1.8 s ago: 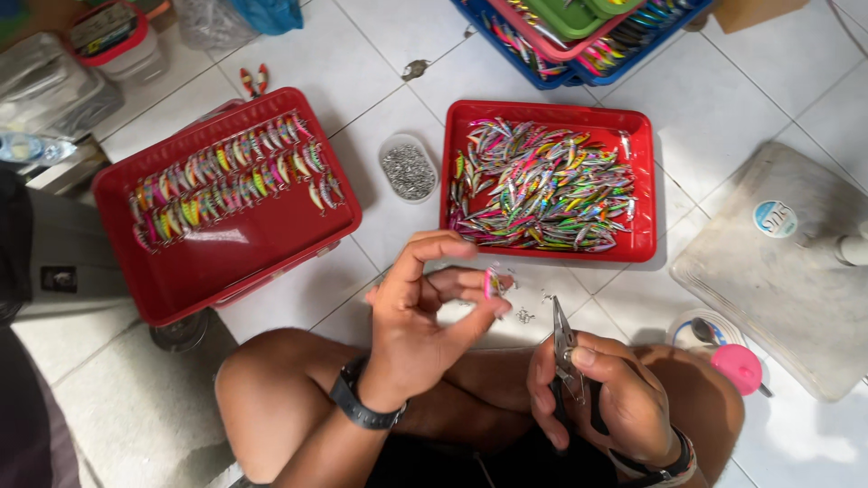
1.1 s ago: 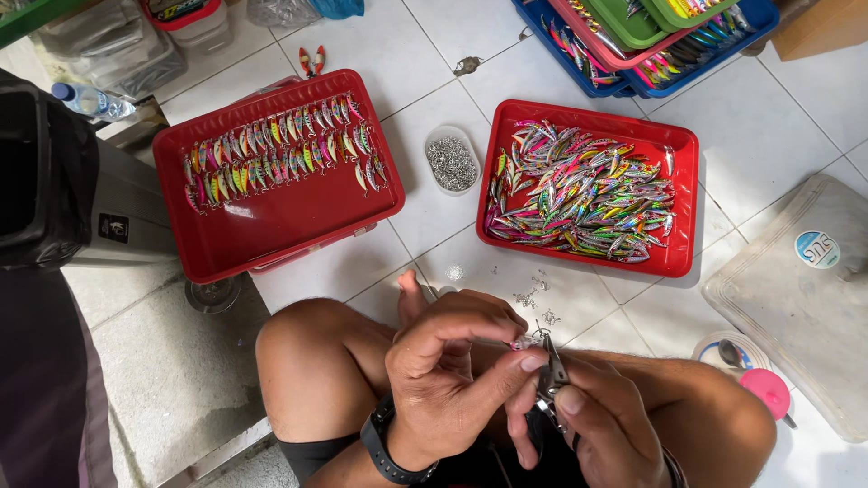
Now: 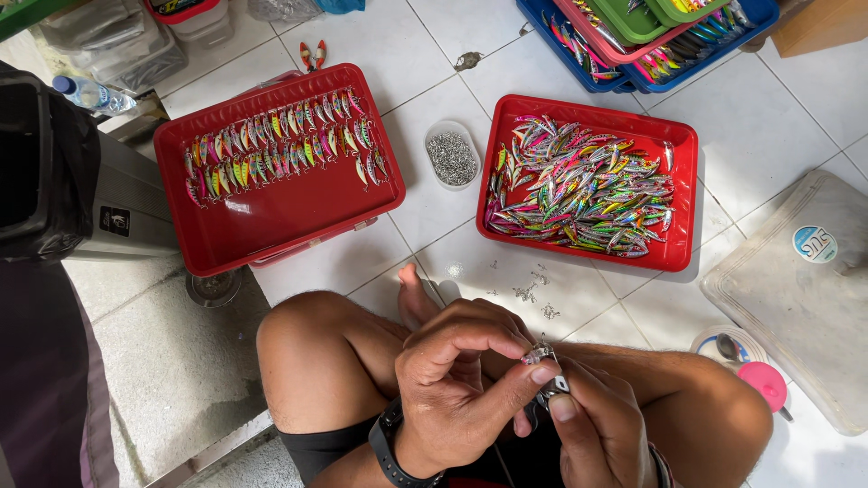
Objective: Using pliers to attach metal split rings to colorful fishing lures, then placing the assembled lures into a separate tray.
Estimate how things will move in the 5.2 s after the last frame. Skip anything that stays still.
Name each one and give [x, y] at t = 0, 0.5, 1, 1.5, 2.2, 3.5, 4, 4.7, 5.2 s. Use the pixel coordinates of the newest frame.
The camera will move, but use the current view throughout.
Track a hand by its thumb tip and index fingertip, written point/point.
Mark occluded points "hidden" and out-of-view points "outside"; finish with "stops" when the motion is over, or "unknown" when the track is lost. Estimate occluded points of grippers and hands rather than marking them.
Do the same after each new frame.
metal pliers with black handles: [553, 388] [560, 393] [579, 402] [568, 405] [564, 428] [575, 436] [567, 432] [539, 358] [544, 355]
pink striped fishing lure: [533, 357] [539, 368] [546, 365] [543, 368] [516, 388] [495, 394] [500, 370] [510, 312] [509, 312]
treble hook with split ring: [542, 346] [543, 352] [554, 355] [546, 355] hidden [509, 382] [506, 391] hidden hidden
left hand: [550, 369]/[524, 361] [553, 376]/[526, 367] [558, 371]/[540, 363] [556, 375]/[538, 363] [512, 401]/[521, 378] [483, 398]/[498, 394] [483, 440]/[500, 437] [507, 325]/[514, 315] [506, 319]/[513, 315]
right hand: [556, 404]/[526, 415] [564, 408]/[528, 413] [586, 414]/[573, 461] [579, 422]/[554, 444] [574, 448]/[552, 462] [573, 439]/[570, 483] [580, 441]/[574, 467] [545, 362]/[525, 385] [541, 352]/[530, 386]

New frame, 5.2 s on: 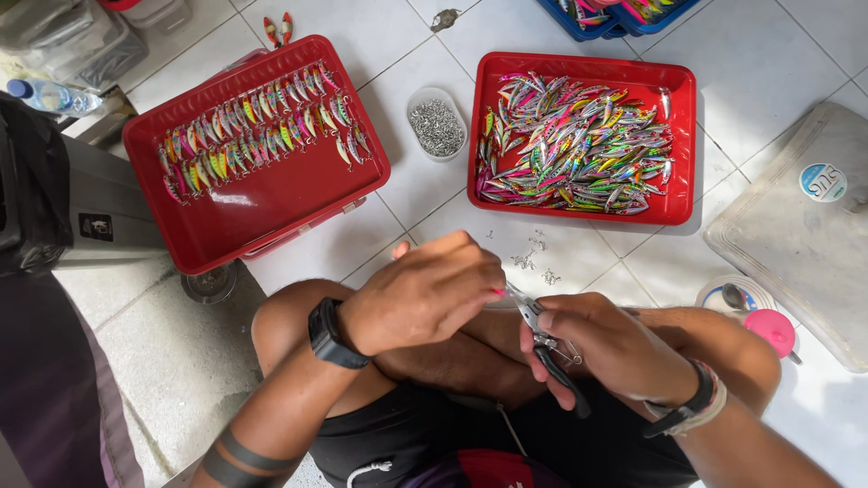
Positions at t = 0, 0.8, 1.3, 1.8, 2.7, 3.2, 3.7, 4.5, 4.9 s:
metal pliers with black handles: [540, 329] [518, 302] [505, 314] [496, 274] [488, 240] [535, 233] [566, 253] [614, 325] [626, 341]
pink striped fishing lure: [498, 290] [475, 271] [458, 272] [397, 240] [410, 222] [443, 251] [467, 303] [454, 334] [462, 343]
treble hook with split ring: hidden hidden hidden hidden hidden [504, 265] [533, 296] [524, 318] [535, 322]
left hand: [494, 298]/[502, 293] [477, 275]/[481, 275] [460, 281]/[463, 276] [396, 248]/[406, 238] [418, 233]/[420, 227] [473, 264]/[465, 262] [522, 303]/[516, 301] [513, 324]/[514, 325] [521, 334]/[523, 334]
right hand: [536, 326]/[527, 362] [510, 306]/[516, 348] [511, 321]/[497, 345] [849, 394]/[858, 374] [502, 253]/[494, 247] [511, 259]/[504, 262] [545, 284]/[541, 292] [541, 330]/[532, 317] [550, 329]/[547, 319]

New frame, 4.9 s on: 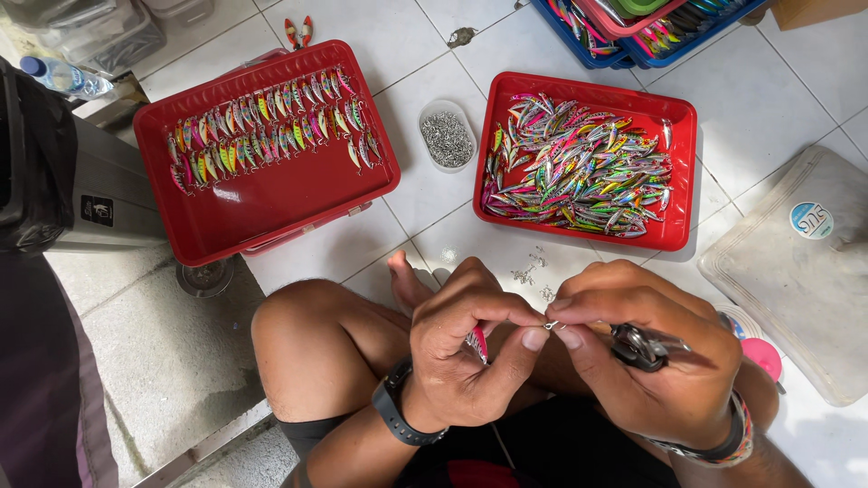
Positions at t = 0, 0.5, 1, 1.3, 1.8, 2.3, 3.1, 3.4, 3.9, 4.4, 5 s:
metal pliers with black handles: [640, 347] [673, 349] [624, 345] [580, 374] [579, 373] [577, 368] [596, 354] [598, 350] [593, 347] [571, 314] [610, 358]
pink striped fishing lure: [477, 342] [503, 352] [494, 346] [504, 368] [511, 383] [515, 368] [539, 321] [544, 324] [544, 325] [543, 307] [539, 308]
treble hook with split ring: [551, 325] [571, 325] [557, 313] [561, 315] [558, 316] [560, 314] [582, 300] [578, 300] [572, 301] [558, 272] [547, 313]
left hand: [537, 335]/[538, 336] [560, 335]/[558, 334] [542, 322]/[544, 327] [545, 334]/[544, 329] [544, 349]/[540, 333] [550, 339]/[544, 328] [541, 344]/[546, 314] [549, 340]/[548, 322] [548, 340]/[550, 324] [538, 327]/[551, 305] [509, 318]/[532, 306]
right hand: [565, 332]/[563, 322] [584, 333]/[590, 329] [632, 364]/[566, 331] [584, 386]/[537, 404] [580, 380]/[548, 407] [579, 373]/[553, 416] [601, 367]/[569, 374] [604, 363]/[562, 379] [599, 363]/[564, 379] [571, 347]/[562, 348] [589, 367]/[567, 352]

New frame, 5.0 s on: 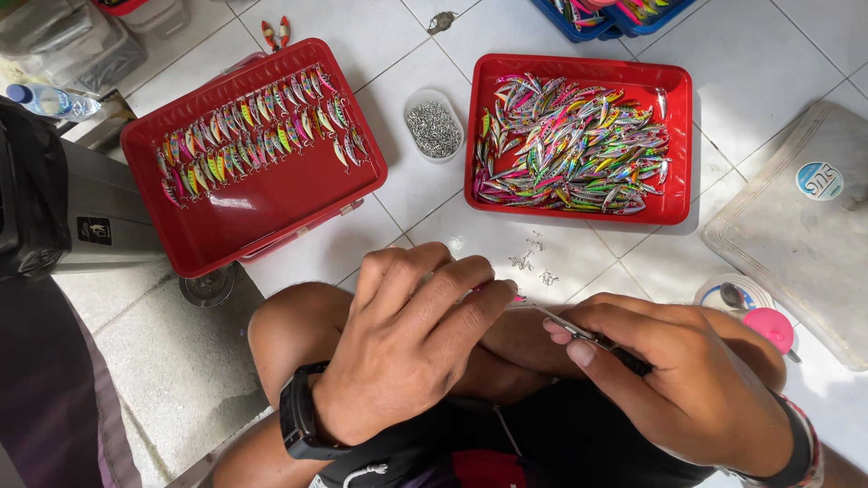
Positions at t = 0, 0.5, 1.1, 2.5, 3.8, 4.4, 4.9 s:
metal pliers with black handles: [597, 342] [580, 335] [569, 335] [501, 273] hidden hidden hidden
pink striped fishing lure: [513, 297] hidden hidden [386, 218] [342, 149] [338, 156] [338, 156]
left hand: [481, 309]/[507, 295] [492, 336]/[514, 313] [485, 339]/[510, 313] [364, 241]/[377, 222] [347, 164]/[344, 161] [484, 276]/[487, 266] [526, 253]/[532, 249]
right hand: [574, 353]/[554, 338] [564, 354]/[554, 334] [569, 349]/[565, 385] [497, 283]/[485, 305] [522, 192]/[561, 225] [723, 357]/[711, 349] unknown

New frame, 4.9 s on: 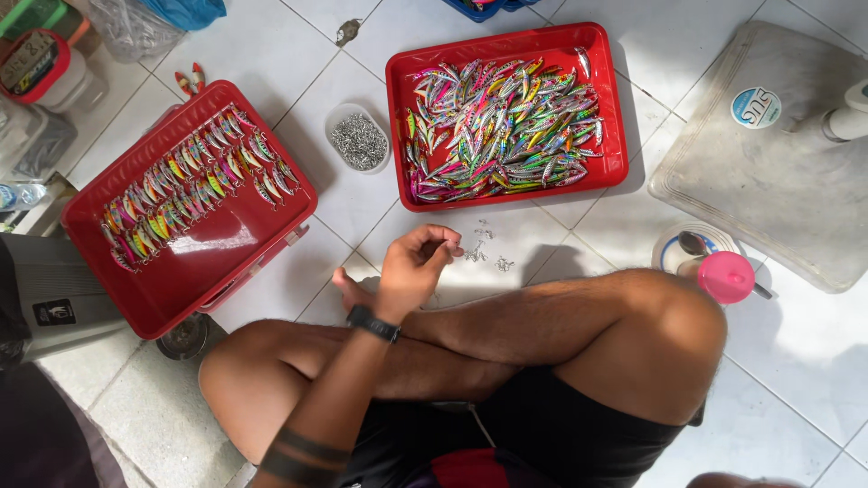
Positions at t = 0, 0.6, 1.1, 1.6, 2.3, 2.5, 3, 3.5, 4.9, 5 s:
metal pliers with black handles: hidden [480, 391] [480, 396] [488, 388] [499, 387] [494, 380] [521, 385] [577, 334] [473, 364] [481, 366]
treble hook with split ring: [453, 248] [449, 339] [446, 355] [462, 349] [473, 345] [476, 346] [489, 330] [559, 281] [453, 324] [458, 327]
left hand: [452, 253]/[459, 248] [437, 342]/[435, 335] [431, 364]/[430, 360] [445, 359]/[443, 355] [457, 354]/[456, 350] [464, 354]/[460, 349] [476, 344]/[472, 334] [470, 182]/[475, 185] [443, 350]/[413, 342] [447, 357]/[416, 349]

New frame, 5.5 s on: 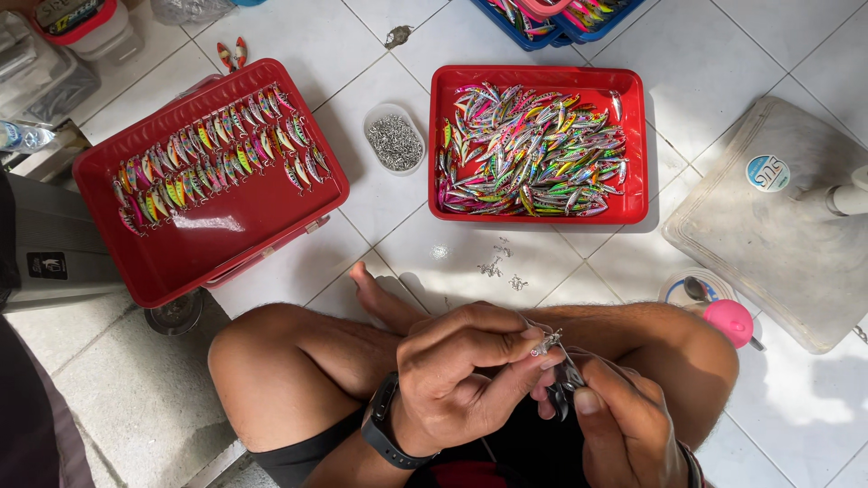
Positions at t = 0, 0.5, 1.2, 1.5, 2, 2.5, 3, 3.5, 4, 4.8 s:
metal pliers with black handles: [567, 380] [538, 375] [540, 425] [538, 428] [530, 414] [535, 414] [517, 402] [517, 407] [519, 401] [521, 408]
pink and silver fishing lure: [540, 347] [517, 346] [470, 387] [466, 393] [457, 382] [454, 387] [433, 387] [432, 388] [432, 382] [430, 353]
treble hook with split ring: [555, 336] [530, 331] hidden hidden hidden hidden [460, 354] [454, 367] stops
left hand: [546, 362]/[537, 351] [529, 364]/[512, 346] [459, 397]/[476, 374] [452, 398]/[472, 376] [441, 386]/[464, 370] [437, 394]/[456, 379] [414, 390]/[433, 379] [418, 398]/[435, 381] [419, 393]/[436, 377] [417, 400]/[444, 381]
right hand: [583, 399]/[546, 403] [550, 398]/[510, 371] [552, 434]/[512, 434] [547, 440]/[507, 429] [541, 426]/[527, 437] [567, 433]/[531, 411] [525, 426]/[514, 422] [530, 427]/[514, 416] [531, 415]/[514, 427] [515, 397]/[506, 443]

